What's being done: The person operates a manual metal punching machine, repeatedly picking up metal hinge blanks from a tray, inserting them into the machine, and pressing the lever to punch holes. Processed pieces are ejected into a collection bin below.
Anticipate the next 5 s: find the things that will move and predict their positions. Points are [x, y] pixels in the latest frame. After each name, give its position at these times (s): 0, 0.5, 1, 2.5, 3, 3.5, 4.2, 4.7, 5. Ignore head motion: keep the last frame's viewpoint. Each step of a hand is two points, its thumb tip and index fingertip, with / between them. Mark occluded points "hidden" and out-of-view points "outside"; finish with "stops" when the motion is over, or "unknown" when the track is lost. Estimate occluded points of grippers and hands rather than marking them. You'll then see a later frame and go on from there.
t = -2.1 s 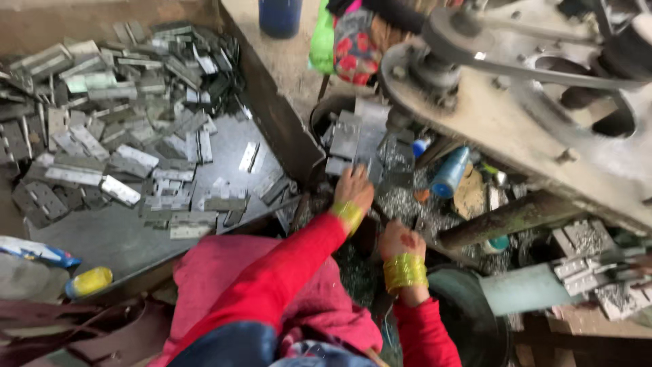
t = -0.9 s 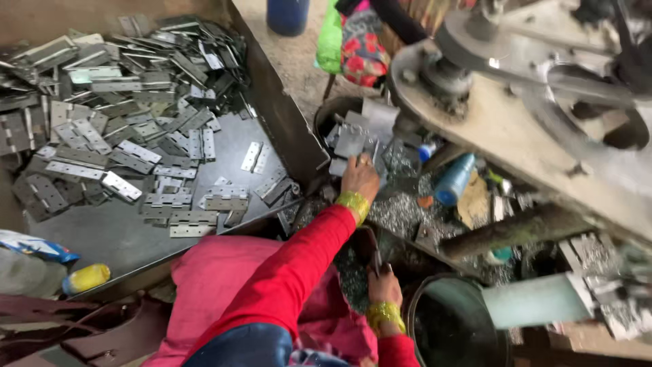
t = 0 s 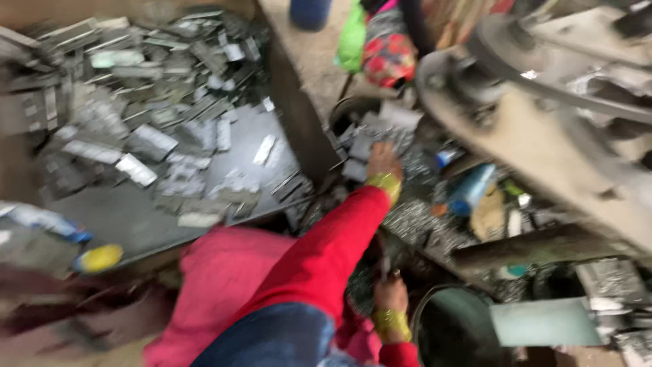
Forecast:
bent metal lever handle: [383, 255] [403, 223] [405, 221] [390, 240] [378, 257] [382, 256] [382, 256] [381, 258] [389, 242]
steel hinge: [234, 194] [236, 184] [231, 186] [388, 177] [384, 166] [390, 155] [392, 140] [393, 139] [400, 114]
left hand: [399, 168]/[393, 163] [261, 184]/[258, 178] [242, 185]/[241, 182] [390, 199]/[388, 196] [380, 189]/[375, 188] [387, 174]/[382, 169] [392, 164]/[387, 157] [387, 163]/[385, 152] [380, 185]/[383, 172]
right hand: [380, 276]/[386, 281] [407, 245]/[424, 254] [411, 243]/[428, 252] [383, 247]/[405, 244] [375, 274]/[384, 271] [376, 268]/[387, 269] [380, 266]/[389, 270] [375, 274]/[385, 278] [391, 262]/[405, 261]

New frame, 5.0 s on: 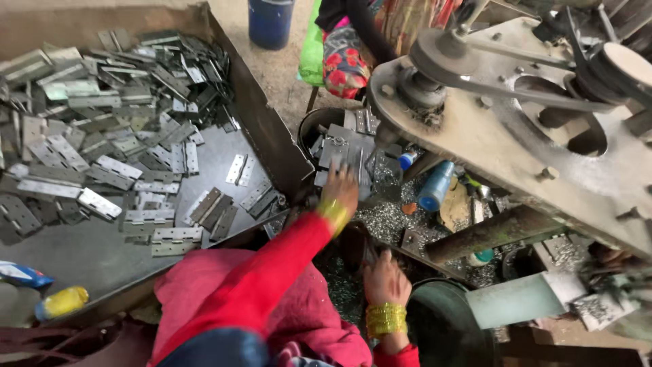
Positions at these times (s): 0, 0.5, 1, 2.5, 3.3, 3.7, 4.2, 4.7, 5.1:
bent metal lever handle: [367, 245] [371, 242] [368, 253] [366, 257] [367, 263] [378, 245] [378, 218] stops
steel hinge: [354, 163] [363, 174] [356, 168] [355, 152] [361, 150] stops
steel hinge: [205, 206] [205, 206] [205, 206] [205, 206] [205, 206] [205, 206] [209, 203] [219, 196] [224, 192]
left hand: [353, 190]/[354, 178] [375, 188]/[373, 184] [362, 189]/[356, 191] [355, 178]/[351, 174] [364, 171]/[358, 165] [321, 197]/[326, 186] [231, 189]/[234, 188] [224, 203]/[225, 203] [222, 189]/[223, 189]
right hand: [371, 264]/[384, 261] [372, 253]/[385, 248] [364, 266]/[377, 265] [365, 275]/[372, 275] [368, 272]/[379, 278] [376, 269]/[392, 272] [384, 231]/[402, 236] [377, 242]/[394, 241] [378, 215]/[387, 216]

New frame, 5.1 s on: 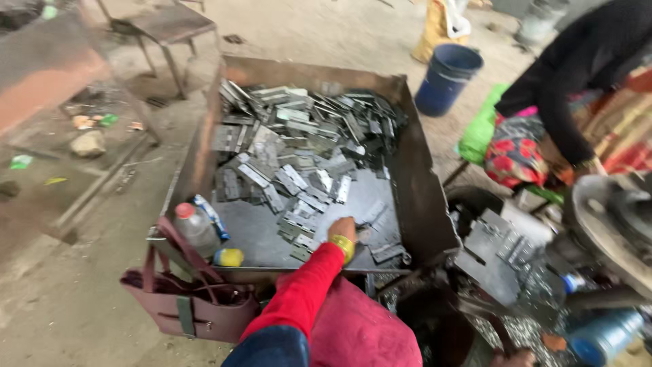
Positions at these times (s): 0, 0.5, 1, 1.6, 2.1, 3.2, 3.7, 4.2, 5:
bent metal lever handle: [500, 330] [502, 323] [478, 333] [456, 363] [471, 359] [485, 342] [490, 336] [505, 350] [485, 360]
steel hinge: [354, 226] [496, 261] [493, 274] [495, 265] [506, 250] [508, 245] hidden hidden hidden
steel hinge: hidden hidden hidden hidden hidden [490, 275] [495, 276] [515, 274] [500, 256]
left hand: [351, 223]/[352, 223] [493, 273]/[494, 260] [482, 296]/[476, 286] [487, 284]/[481, 272] [489, 273]/[481, 269] [482, 294]/[485, 261] [474, 294]/[484, 283] [515, 292]/[514, 288] [496, 281]/[488, 273]
right hand: [507, 326]/[519, 333] [518, 324]/[518, 327] [469, 347]/[499, 356] outside outside [477, 360]/outside [486, 355]/outside [498, 362]/outside outside

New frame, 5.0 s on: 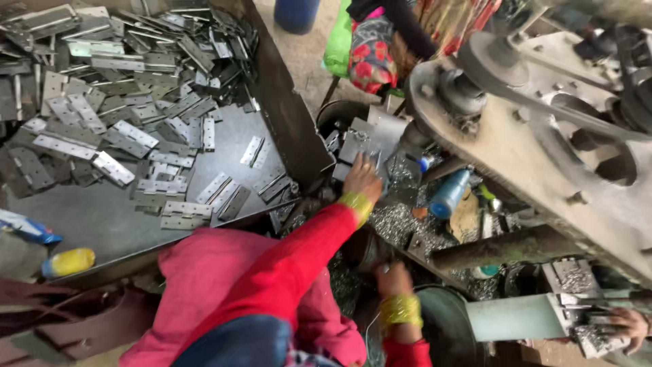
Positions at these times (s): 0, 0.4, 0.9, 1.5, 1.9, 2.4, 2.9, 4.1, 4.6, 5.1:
bent metal lever handle: [381, 248] [377, 252] [380, 253] [383, 242] [382, 240] [374, 240] [390, 228] [380, 223] [359, 259] [359, 260]
steel hinge: [374, 160] [376, 154] [375, 147] [386, 143] stops
steel hinge: [216, 190] [216, 190] [216, 190] [216, 190] [220, 187] [242, 188] [324, 227] [370, 167] [372, 169] [375, 160]
left hand: [375, 183]/[369, 178] [374, 178]/[367, 174] [379, 175]/[373, 168] [292, 208]/[292, 191] [226, 189]/[215, 179] [240, 195]/[245, 185] [322, 231]/[322, 209] [360, 179]/[365, 164] [366, 193]/[359, 192] [375, 184]/[366, 165]
right hand: [376, 262]/[386, 263] [372, 268]/[380, 270] [375, 270]/[382, 274] [380, 263]/[400, 267] [379, 253]/[394, 262] [370, 254]/[389, 249] [313, 253]/[322, 232] [384, 235]/[386, 234] [357, 277]/[370, 274] [356, 276]/[365, 278]

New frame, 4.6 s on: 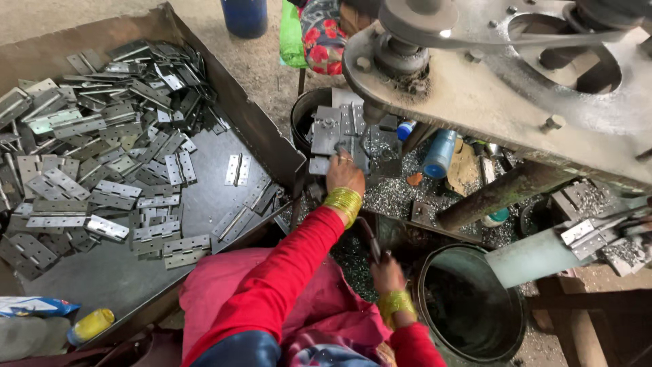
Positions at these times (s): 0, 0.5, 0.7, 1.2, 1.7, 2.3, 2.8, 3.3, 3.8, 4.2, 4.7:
bent metal lever handle: [371, 240] [371, 240] [378, 228] [374, 228] [375, 230] [373, 235] [371, 238] [372, 243] [372, 235] [375, 232] [372, 239]
steel hinge: [351, 151] [351, 142] [351, 136] [351, 133] [351, 134] [351, 136] [348, 131] [351, 134] [350, 131] [351, 126] [350, 124]
left hand: [357, 175]/[351, 176] [362, 163]/[349, 148] [353, 158]/[346, 155] [355, 158]/[347, 145] [353, 156]/[345, 146] [351, 165]/[343, 155] [352, 155]/[345, 149] [351, 165]/[345, 154] [351, 162]/[349, 147] [352, 154]/[346, 138] [354, 151]/[349, 141]
right hand: [374, 258]/[386, 251] [373, 256]/[383, 256] [384, 253]/[385, 249] [375, 244]/[385, 244] [376, 243]/[387, 242] [372, 246]/[386, 246] [369, 257]/[380, 256] [369, 253]/[384, 254] [374, 258]/[379, 257] [373, 242]/[388, 238] [370, 252]/[381, 251]

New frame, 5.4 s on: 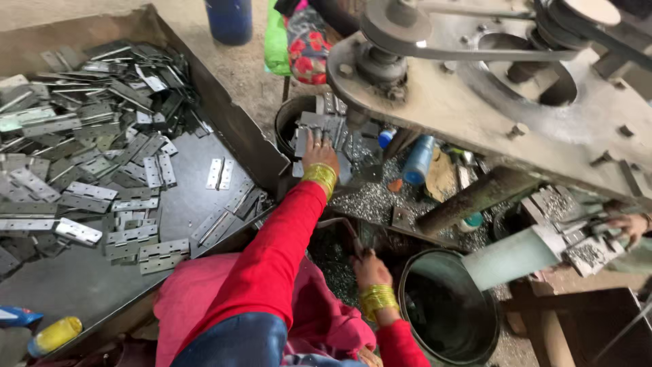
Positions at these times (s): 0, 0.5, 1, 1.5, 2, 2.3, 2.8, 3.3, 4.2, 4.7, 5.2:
bent metal lever handle: [356, 242] [355, 221] [355, 210] [356, 217] [354, 210] [352, 215] [353, 246] [351, 243] [355, 245] [363, 220] [363, 220]
steel hinge: hidden hidden hidden [336, 180] [331, 166] [333, 162] [331, 159] [330, 149] [329, 136] [322, 145] [322, 145]
left hand: [333, 154]/[329, 140] [329, 160]/[328, 147] [332, 151]/[328, 134] [344, 197]/[343, 193] [339, 181]/[336, 172] [340, 183]/[335, 177] [337, 177]/[332, 168] [333, 164]/[330, 144] [334, 159]/[333, 148] [297, 242]/[313, 232] [249, 295]/[248, 277]
right hand: [353, 256]/[365, 255] [355, 236]/[369, 234] [356, 225]/[370, 223] [364, 220]/[364, 228] [364, 222]/[369, 230] [352, 228]/[366, 226] [354, 269]/[366, 260] [349, 260]/[359, 257] [354, 265]/[363, 262] [326, 230]/[317, 204] [274, 221]/[246, 207]

